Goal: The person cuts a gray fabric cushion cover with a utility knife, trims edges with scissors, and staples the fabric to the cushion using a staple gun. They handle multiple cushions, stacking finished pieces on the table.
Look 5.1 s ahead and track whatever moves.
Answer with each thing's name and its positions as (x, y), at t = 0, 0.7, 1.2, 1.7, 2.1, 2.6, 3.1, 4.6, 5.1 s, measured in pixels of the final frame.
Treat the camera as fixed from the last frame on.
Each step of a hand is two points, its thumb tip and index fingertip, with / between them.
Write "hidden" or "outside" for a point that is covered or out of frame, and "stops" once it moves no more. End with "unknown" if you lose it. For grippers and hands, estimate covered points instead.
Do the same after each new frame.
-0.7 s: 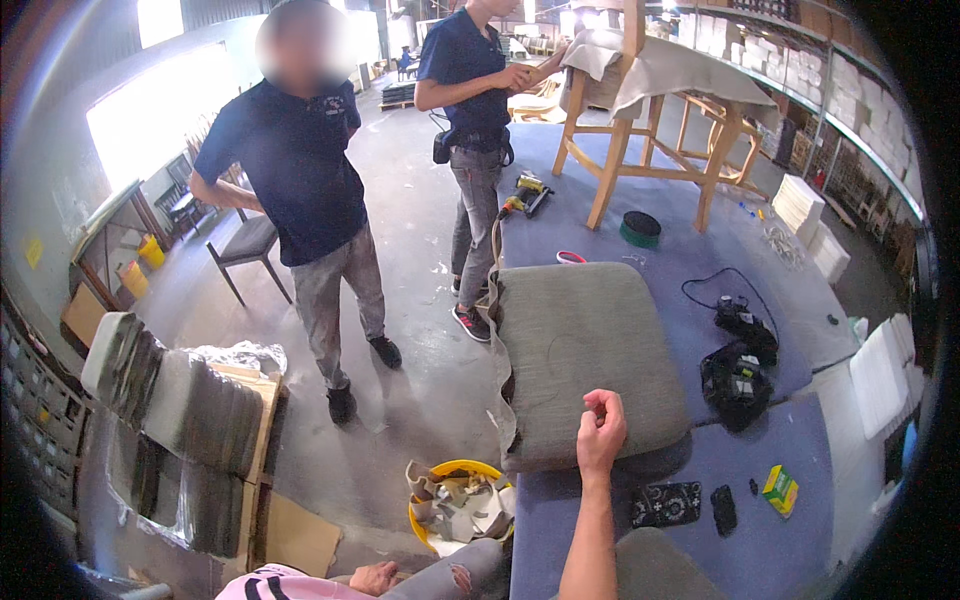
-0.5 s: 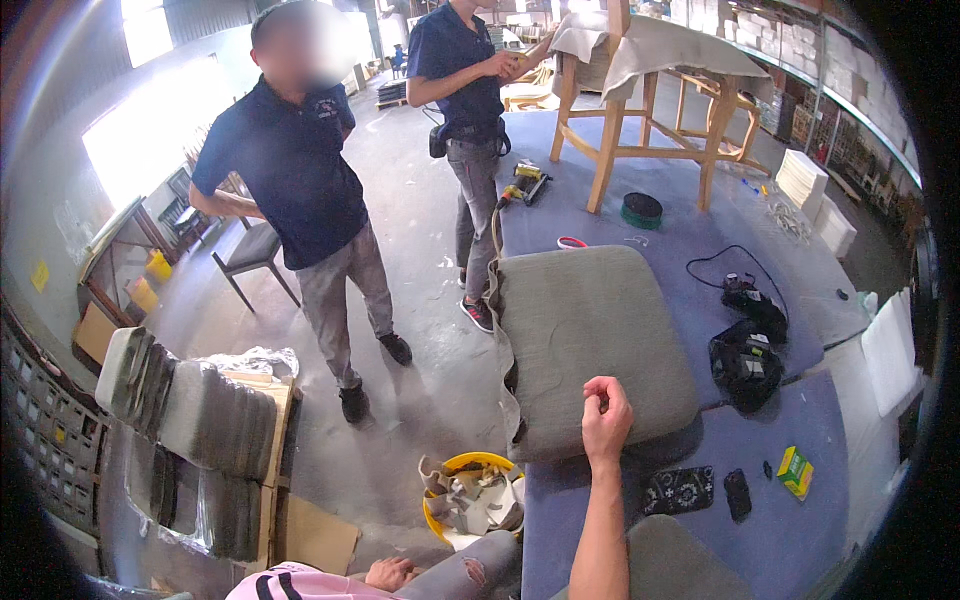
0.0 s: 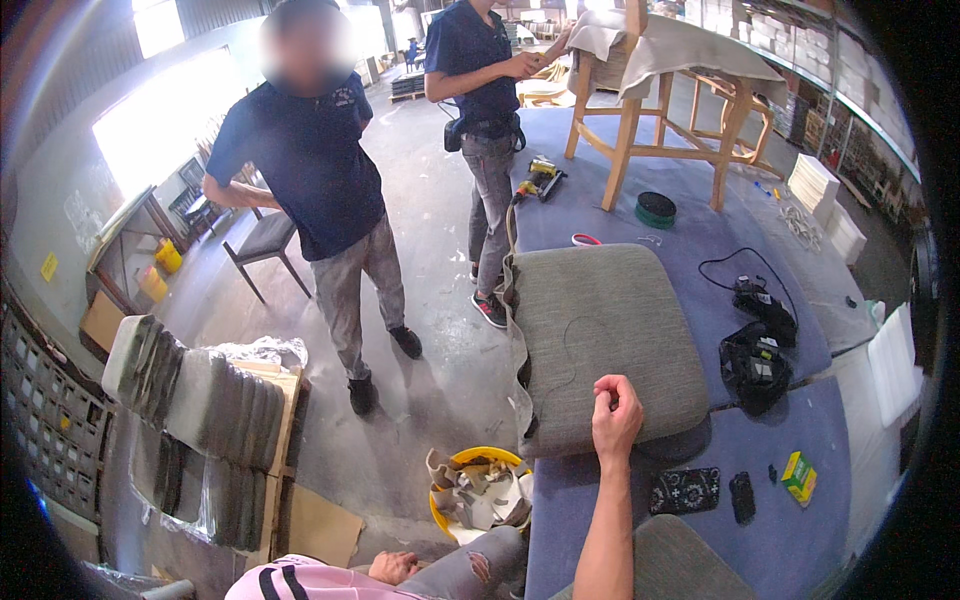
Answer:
gray fabric seat cushion: (682, 567) (682, 567) (682, 567) (682, 567) (682, 567) (682, 567) outside hidden hidden
left hand: (418, 566)/(416, 560) (417, 566)/(414, 563) (417, 570)/(415, 565) (421, 559)/(418, 550) (416, 580)/(414, 568) (424, 557)/(429, 557) outside/(544, 567) outside outside
right hand: (604, 393)/(601, 388) (604, 393)/(601, 389) (608, 391)/(603, 386) (599, 386)/(605, 383) (726, 538)/(736, 527) unknown

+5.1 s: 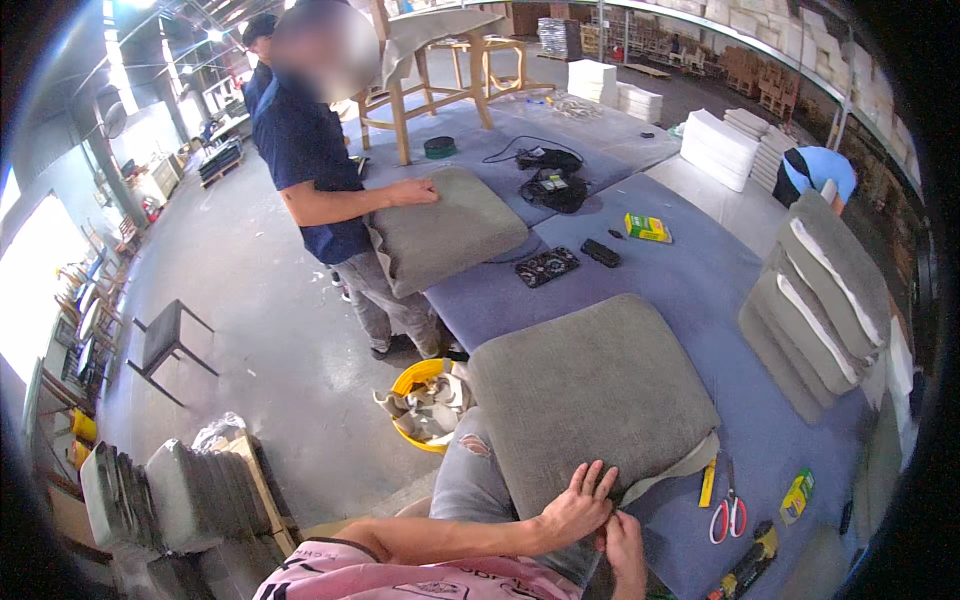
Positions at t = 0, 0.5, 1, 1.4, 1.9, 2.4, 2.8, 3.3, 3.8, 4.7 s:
gray fabric seat cushion: (593, 405) (589, 402) (597, 413) (609, 423) (604, 422) (596, 412) (594, 414) (583, 405) (568, 401) (598, 417)
yellow and black staple gun: (751, 558) (763, 544) (669, 570) (592, 554) (587, 550) (703, 561) (718, 558) (718, 558) (718, 555) (611, 539)
left hand: (596, 514)/(596, 496) (597, 512)/(596, 496) (580, 506)/(572, 500) (580, 500)/(566, 497) (576, 507)/(560, 503) (516, 496)/(510, 487) (622, 487)/(618, 477) (607, 510)/(623, 479) (617, 496)/(612, 486) (618, 486)/(601, 478)
right hand: (608, 518)/(602, 528) (756, 542)/(778, 541) (640, 580)/(655, 566) (573, 568)/(592, 549) (568, 563)/(585, 542) (681, 575)/(710, 562) (635, 522)/(619, 535) (615, 510)/(606, 521) (697, 569)/(736, 548) (578, 552)/(611, 531)

